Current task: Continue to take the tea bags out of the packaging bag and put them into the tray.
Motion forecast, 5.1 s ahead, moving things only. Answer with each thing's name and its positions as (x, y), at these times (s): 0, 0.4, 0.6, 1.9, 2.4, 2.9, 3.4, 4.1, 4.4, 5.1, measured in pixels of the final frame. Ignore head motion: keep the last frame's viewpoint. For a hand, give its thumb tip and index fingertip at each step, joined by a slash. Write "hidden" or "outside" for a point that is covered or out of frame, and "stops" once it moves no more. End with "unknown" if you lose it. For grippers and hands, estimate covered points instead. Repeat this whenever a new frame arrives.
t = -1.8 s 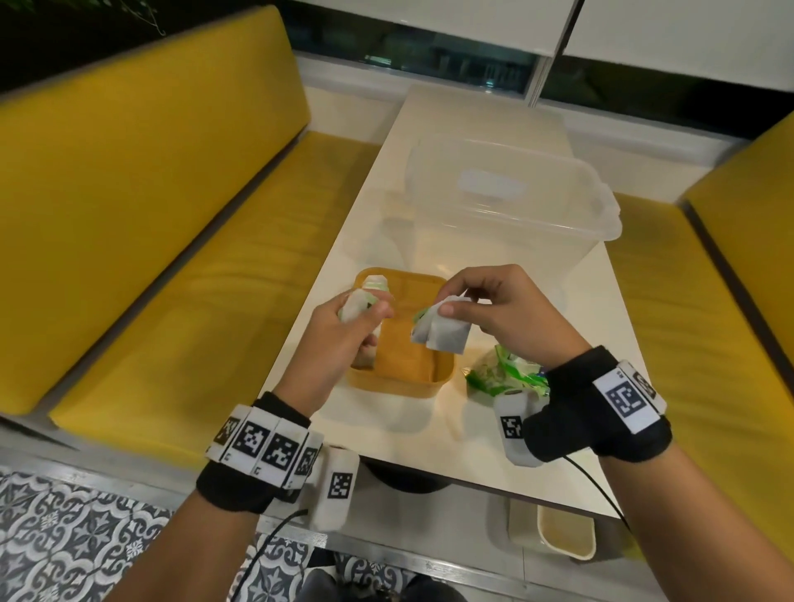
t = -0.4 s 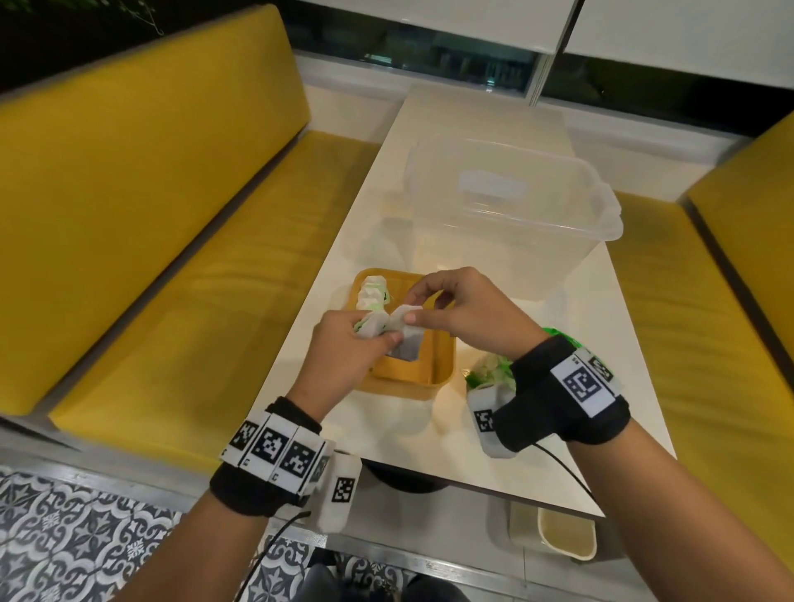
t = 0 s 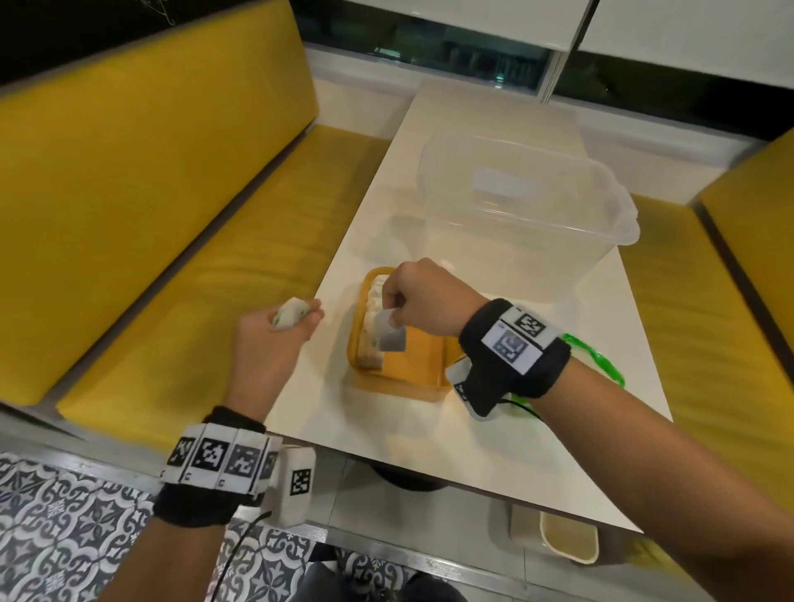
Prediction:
white tea bag: (390, 333) (370, 353) (371, 357) hidden hidden hidden hidden hidden hidden hidden
white tea bag: (292, 313) (253, 340) (254, 339) (393, 328) (374, 317) (373, 324) (392, 353) hidden hidden (375, 358)
left hand: (321, 310)/(322, 301) (281, 336)/(285, 330) (283, 337)/(285, 333) (385, 317)/(409, 323) (406, 320)/(414, 324) (408, 347)/(408, 335) (311, 347)/(309, 332) (317, 359)/(317, 351) (320, 356)/(320, 347) (323, 354)/(324, 347)
right hand: (396, 318)/(393, 314) (372, 349)/(372, 343) (375, 353)/(380, 345) (396, 309)/(390, 298) (376, 307)/(380, 294) (372, 321)/(369, 295) (400, 340)/(401, 342) (369, 354)/(371, 359) (365, 349)/(364, 350) (368, 351)/(391, 337)

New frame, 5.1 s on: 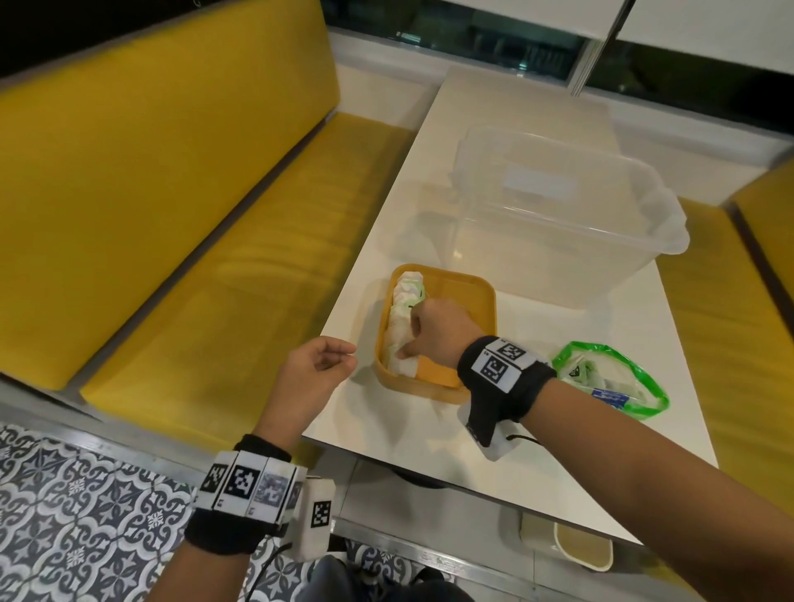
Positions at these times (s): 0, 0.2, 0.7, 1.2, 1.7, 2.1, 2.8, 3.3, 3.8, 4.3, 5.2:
green and clear packaging bag: (609, 381) (609, 381) (609, 381) (609, 381) (609, 381) (609, 381) (616, 404) (610, 396) (591, 385) stops
bunch of white tea bags: hidden hidden hidden hidden hidden hidden hidden (593, 362) (629, 334) (652, 282) (541, 294)
left hand: (352, 358)/(354, 351) (358, 360)/(360, 352) (353, 358)/(355, 352) (400, 340)/(405, 329) (394, 348)/(406, 335) (453, 306)/(464, 289) (571, 383)/(585, 354) (566, 376)/(575, 347) (585, 355)/(581, 323) (659, 242)/(676, 263) (549, 283)/(572, 295)
right hand: (397, 355)/(420, 341) (414, 372)/(424, 368) (419, 351)/(431, 347) (414, 298)/(409, 306) (415, 274)/(402, 293) (578, 284)/(555, 285) (588, 376)/(601, 377) (615, 361)/(614, 356) (652, 331)/(648, 330) (680, 274)/(662, 266) (615, 314)/(623, 331)

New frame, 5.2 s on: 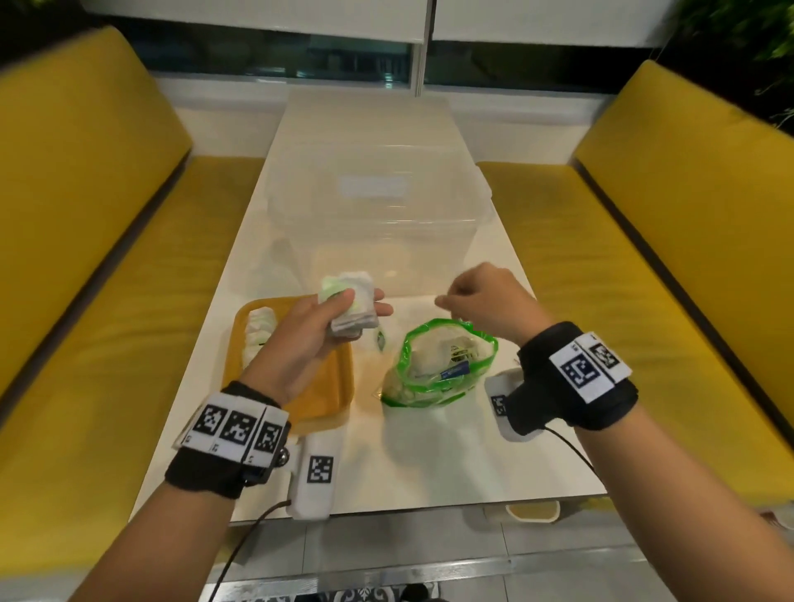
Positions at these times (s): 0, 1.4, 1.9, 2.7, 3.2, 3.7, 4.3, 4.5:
bunch of white tea bags: (349, 303) (339, 347) (334, 344) (320, 352) (320, 353) (309, 314) (309, 381) (297, 392)
white tea bag with green tag: hidden hidden hidden (430, 365) (447, 336) (418, 271) (293, 361) (313, 373)
left hand: (352, 291)/(379, 295) (358, 321)/(369, 315) (356, 328)/(362, 312) (343, 331)/(351, 316) (342, 328)/(352, 323) (324, 287)/(340, 277) (312, 337)/(335, 340) (292, 318)/(338, 346)
right hand: (435, 298)/(449, 311) (352, 326)/(339, 281) (475, 356)/(456, 352) (440, 356)/(435, 352) (447, 321)/(450, 323) (423, 267)/(407, 263) (307, 338)/(292, 353) (304, 360)/(303, 365)

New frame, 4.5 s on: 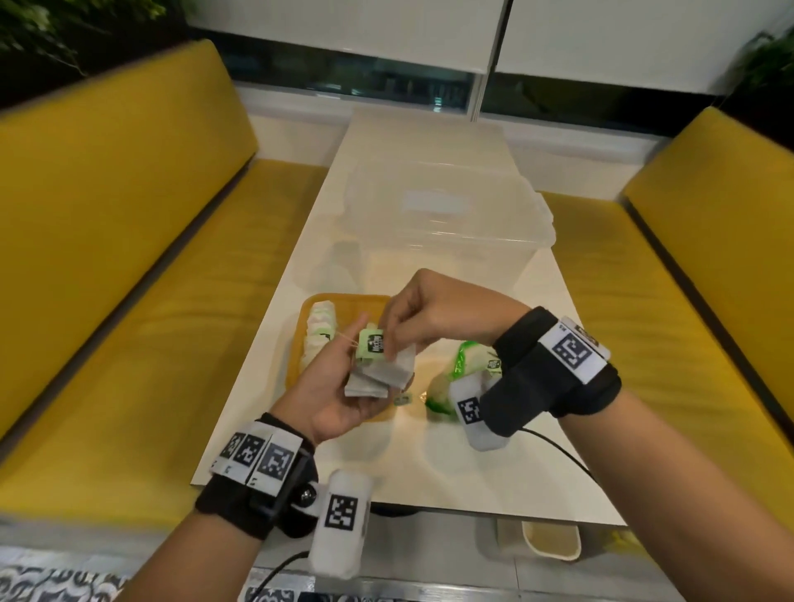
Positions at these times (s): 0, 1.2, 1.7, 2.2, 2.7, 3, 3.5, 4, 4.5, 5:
bunch of white tea bags: (370, 376) (339, 332) (339, 337) (337, 336) (338, 345) (340, 348) (341, 346) (335, 345) (333, 346) (318, 342)
white tea bag with green tag: (388, 360) (379, 320) (374, 317) (406, 308) (383, 334) (380, 338) (382, 334) (379, 336) (376, 329) (373, 321)
left hand: (374, 309)/(411, 340) (361, 314)/(372, 304) (356, 304)/(370, 309) (350, 327)/(350, 314) (362, 318)/(371, 313) (371, 342)/(371, 325) (375, 353)/(377, 325) (365, 340)/(365, 322) (362, 333)/(361, 320) (343, 317)/(347, 310)
right hand: (385, 346)/(383, 350) (379, 308)/(386, 307) (366, 321)/(370, 321) (406, 306)/(405, 297) (386, 332)/(383, 325) (375, 337)/(378, 329) (377, 334)/(382, 329) (383, 342)/(385, 325) (382, 325)/(381, 316) (389, 302)/(379, 305)

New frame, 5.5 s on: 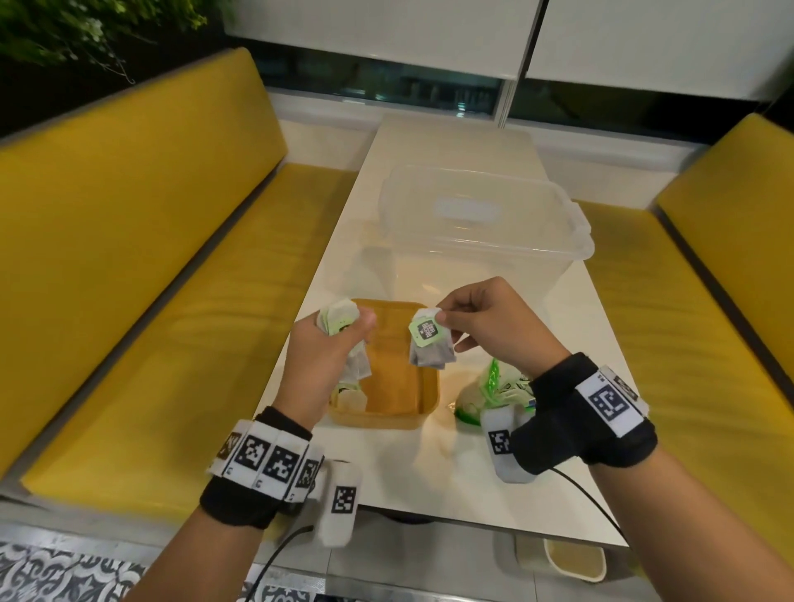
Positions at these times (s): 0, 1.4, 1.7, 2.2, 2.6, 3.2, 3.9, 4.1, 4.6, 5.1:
bunch of white tea bags: (345, 339) (370, 361) (365, 355) (368, 357) (366, 360) (370, 358) (340, 347) (336, 329) (304, 328) (114, 377)
white tea bag with green tag: (429, 338) (408, 349) (398, 349) (402, 344) (407, 349) (448, 360) (438, 309) (436, 287) (423, 297) (383, 326)
left hand: (372, 310)/(370, 312) (410, 356)/(400, 334) (398, 351)/(381, 337) (407, 357)/(396, 335) (404, 350)/(398, 336) (395, 341)/(402, 341) (370, 320)/(377, 318) (371, 305)/(374, 294) (336, 304)/(339, 297) (143, 339)/(155, 330)
right hand: (439, 315)/(434, 322) (411, 345)/(401, 310) (434, 331)/(427, 326) (413, 333)/(395, 320) (411, 339)/(414, 332) (459, 338)/(454, 340) (447, 286)/(439, 282) (445, 266)/(439, 258) (424, 281)/(414, 276) (391, 313)/(380, 318)

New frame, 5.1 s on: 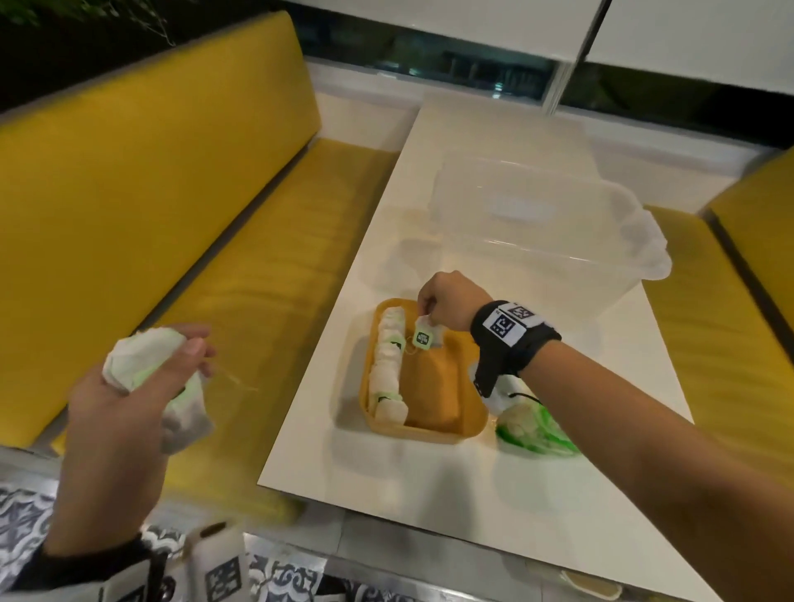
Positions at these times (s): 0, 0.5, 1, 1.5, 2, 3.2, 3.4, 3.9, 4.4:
bunch of white tea bags: (159, 385) (156, 397) (171, 398) (235, 398) (247, 400) (236, 403) (237, 403) (242, 396) (243, 396)
white tea bag with green tag: (427, 331) (423, 340) (422, 339) (417, 340) (419, 347) (421, 338) (421, 334) stops
left hand: (190, 344)/(202, 333) (172, 368)/(189, 352) (190, 369)/(206, 360) (265, 373)/(272, 362) (277, 372)/(282, 365) (265, 373)/(272, 365) (267, 374)/(272, 366) (272, 367)/(275, 360) (271, 366)/(275, 360)
right hand: (435, 318)/(424, 322) (440, 307)/(430, 308) (427, 387)/(429, 360) (425, 330)/(431, 331) (416, 387)/(419, 362) (429, 330)/(427, 328) (432, 320)/(426, 319) (439, 309)/(427, 310) (439, 311)/(430, 310)

